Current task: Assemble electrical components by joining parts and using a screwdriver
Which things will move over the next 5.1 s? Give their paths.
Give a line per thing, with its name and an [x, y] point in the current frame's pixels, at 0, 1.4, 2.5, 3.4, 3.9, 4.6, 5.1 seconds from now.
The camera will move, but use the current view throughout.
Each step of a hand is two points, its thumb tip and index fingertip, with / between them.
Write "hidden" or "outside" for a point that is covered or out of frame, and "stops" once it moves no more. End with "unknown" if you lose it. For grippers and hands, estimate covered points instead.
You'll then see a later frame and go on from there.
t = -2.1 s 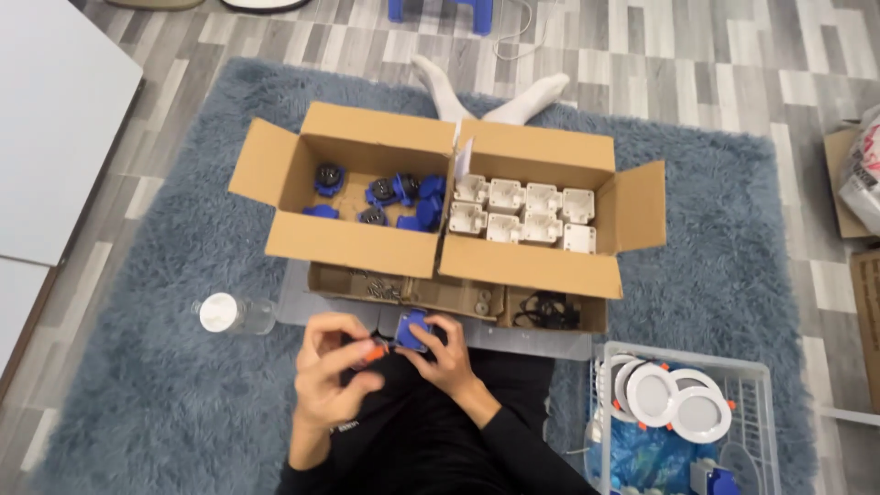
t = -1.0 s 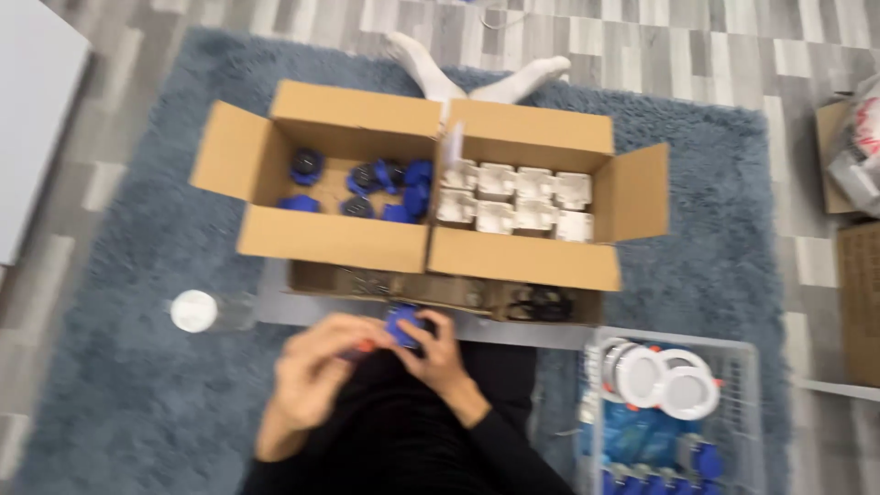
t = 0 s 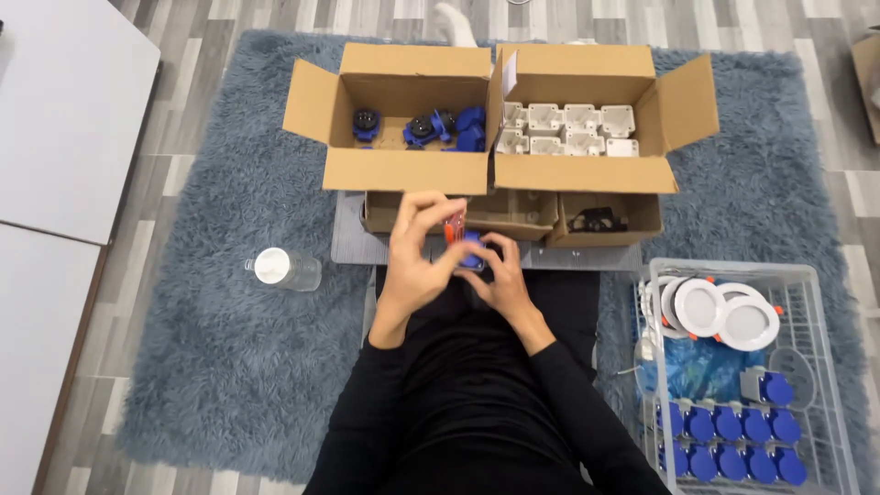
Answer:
orange-handled screwdriver: [454, 228] [457, 245] [454, 254] [450, 250] [451, 311] [483, 347] [480, 340]
blue socket with white base: [470, 252] [473, 250] [473, 250] [475, 250] [481, 249] [477, 251] [485, 274]
left hand: [474, 240]/[461, 197] [476, 244]/[463, 206] [451, 242]/[464, 210] [468, 255]/[455, 208] [474, 316]/[474, 282] [491, 345]/[493, 334] [447, 266]/[451, 247]
right hand: [458, 271]/[468, 246] [460, 269]/[471, 242] [461, 268]/[471, 242] [461, 269]/[472, 241] [471, 265]/[475, 242] [461, 270]/[484, 228] [478, 297]/[501, 241]

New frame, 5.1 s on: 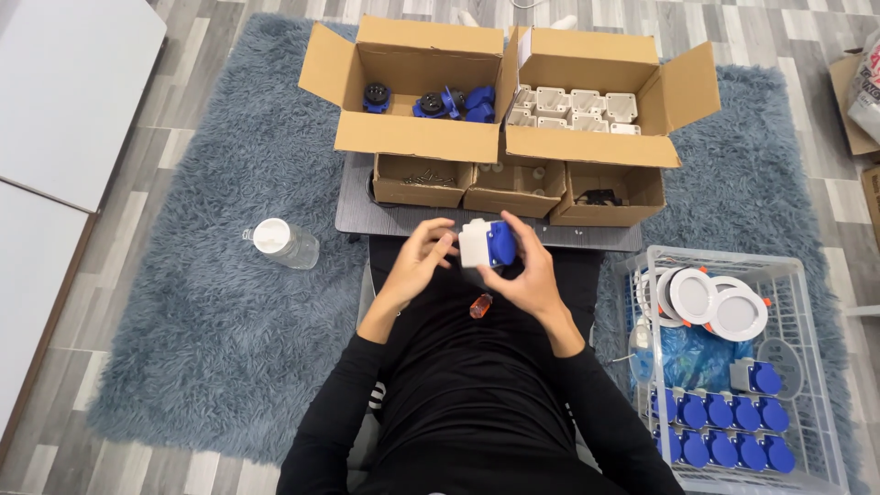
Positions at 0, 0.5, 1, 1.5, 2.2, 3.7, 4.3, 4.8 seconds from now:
blue socket with white base: [487, 245] [472, 263] [478, 260] stops
left hand: [449, 237]/[452, 221] [455, 247]/[467, 237] [468, 264]/[472, 235] [468, 267]/[472, 228] [473, 274]/[473, 237] [483, 289]/[478, 231] [477, 272]/[478, 241] [475, 275]/[472, 230]
right hand: [479, 269]/[504, 212] [471, 290]/[480, 237] [481, 276]/[486, 241] [481, 280]/[496, 224] [487, 272]/[493, 229] [487, 274]/[494, 233] [492, 270]/[498, 226] [482, 285]/[488, 239]

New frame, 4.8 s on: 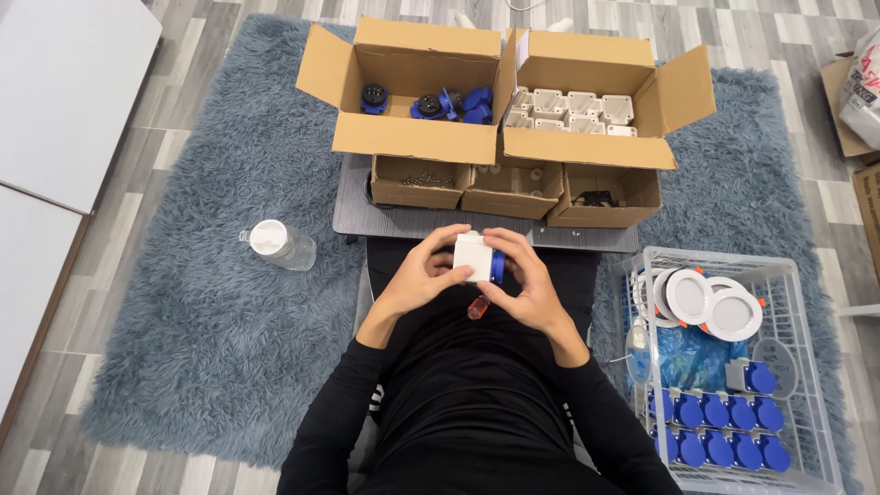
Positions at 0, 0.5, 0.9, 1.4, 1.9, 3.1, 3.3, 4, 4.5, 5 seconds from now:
left hand: [471, 274]/[468, 229] [464, 256]/[477, 236] [475, 278]/[475, 236] [473, 272]/[472, 233] [474, 272]/[472, 238] [466, 259]/[477, 242] [475, 281]/[476, 242] [478, 284]/[476, 241] [466, 263]/[476, 240] [476, 290]/[474, 237]

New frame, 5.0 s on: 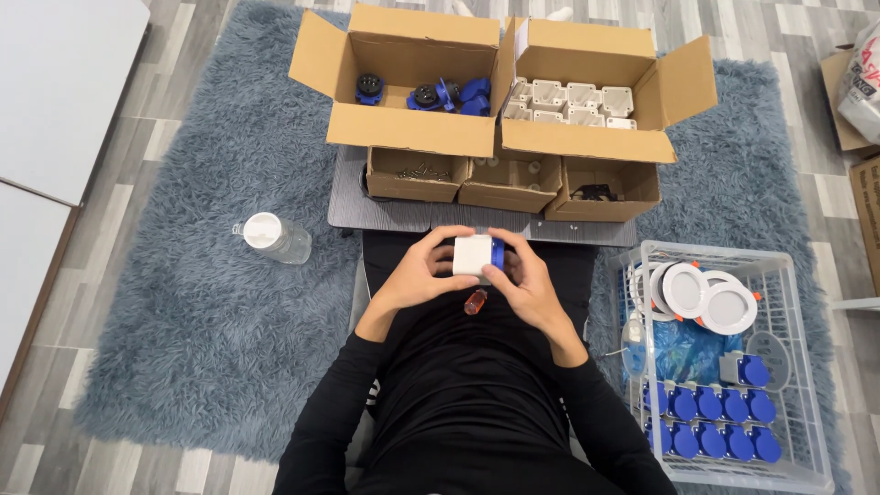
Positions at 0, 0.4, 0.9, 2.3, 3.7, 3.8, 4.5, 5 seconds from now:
blue socket with white base: [477, 256] [480, 260] [481, 260] [649, 262] [717, 375] [714, 372] [730, 374] [730, 374]
left hand: [475, 285]/[473, 231] [473, 278]/[471, 232] [474, 286]/[474, 243] [471, 272]/[471, 246] [478, 277]/[486, 253] [473, 255]/[483, 227] [467, 105]/[456, 67] [442, 105]/[445, 81]
right hand: [486, 271]/[489, 233] [480, 277]/[488, 233] [481, 274]/[485, 241] [652, 272]/[676, 244] [703, 374]/[722, 360] [704, 375]/[721, 362] [688, 314]/[697, 317] [644, 302]/[649, 302]

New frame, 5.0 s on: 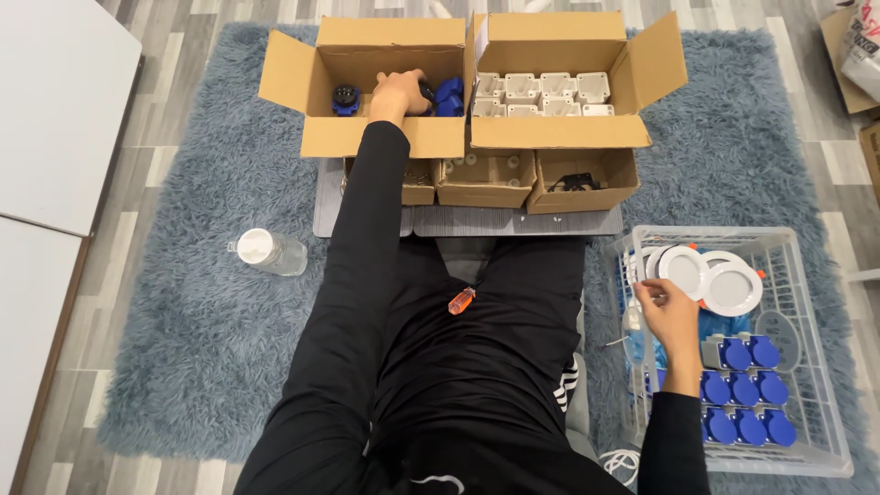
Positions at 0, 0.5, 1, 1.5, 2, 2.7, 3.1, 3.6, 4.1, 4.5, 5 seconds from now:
blue socket with black core: [422, 91] [422, 71] [380, 163] [435, 232] [449, 229] [451, 229] [453, 229] [450, 232] [450, 234] [451, 235] [456, 238]
left hand: [419, 107]/[421, 82] [427, 91]/[427, 56] [384, 184]/[371, 136] [452, 255]/[441, 212] [461, 249]/[452, 213] [461, 255]/[455, 215] [462, 252]/[456, 216] [467, 255]/[456, 210] [468, 259]/[453, 215] [471, 260]/[455, 216] [470, 261]/[446, 228]
right hand: [638, 288]/[644, 288] [624, 286]/[629, 284] [599, 193]/[599, 179] [549, 169]/[558, 171] [543, 176]/[557, 171] [544, 183]/[554, 173] [554, 190]/[566, 180] [568, 195]/[575, 184] [568, 188]/[581, 179] [565, 179]/[559, 171] [567, 175]/[564, 164]

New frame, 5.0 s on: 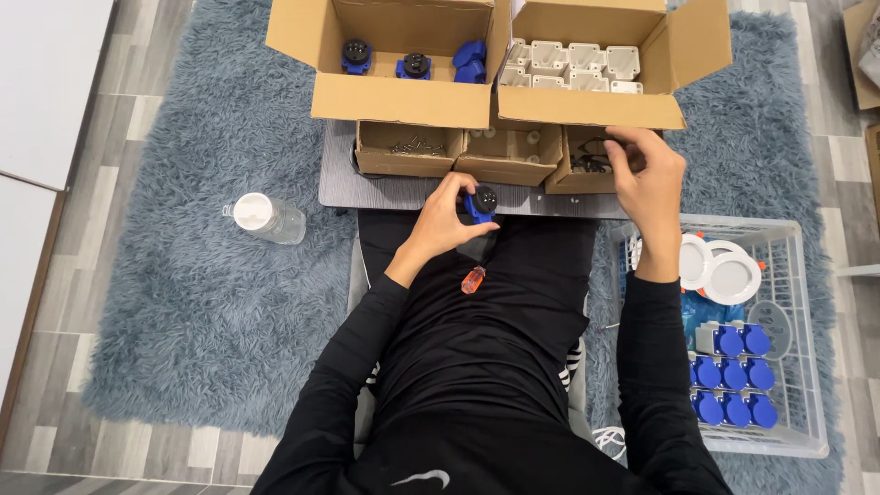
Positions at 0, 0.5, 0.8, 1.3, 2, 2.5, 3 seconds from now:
thin black gasket: [595, 146] [542, 192] [494, 209] [492, 208] [490, 211] [490, 208] [490, 203]
left hand: [493, 229]/[472, 193] [492, 227]/[471, 198] [493, 223]/[474, 190] [482, 209]/[485, 211] stops
right hand: [610, 143]/[609, 132] [554, 182]/[554, 179] [509, 210]/[508, 204] [501, 212]/[498, 206] [502, 212]/[500, 209] [502, 210]/[501, 209] [501, 202]/[501, 201]

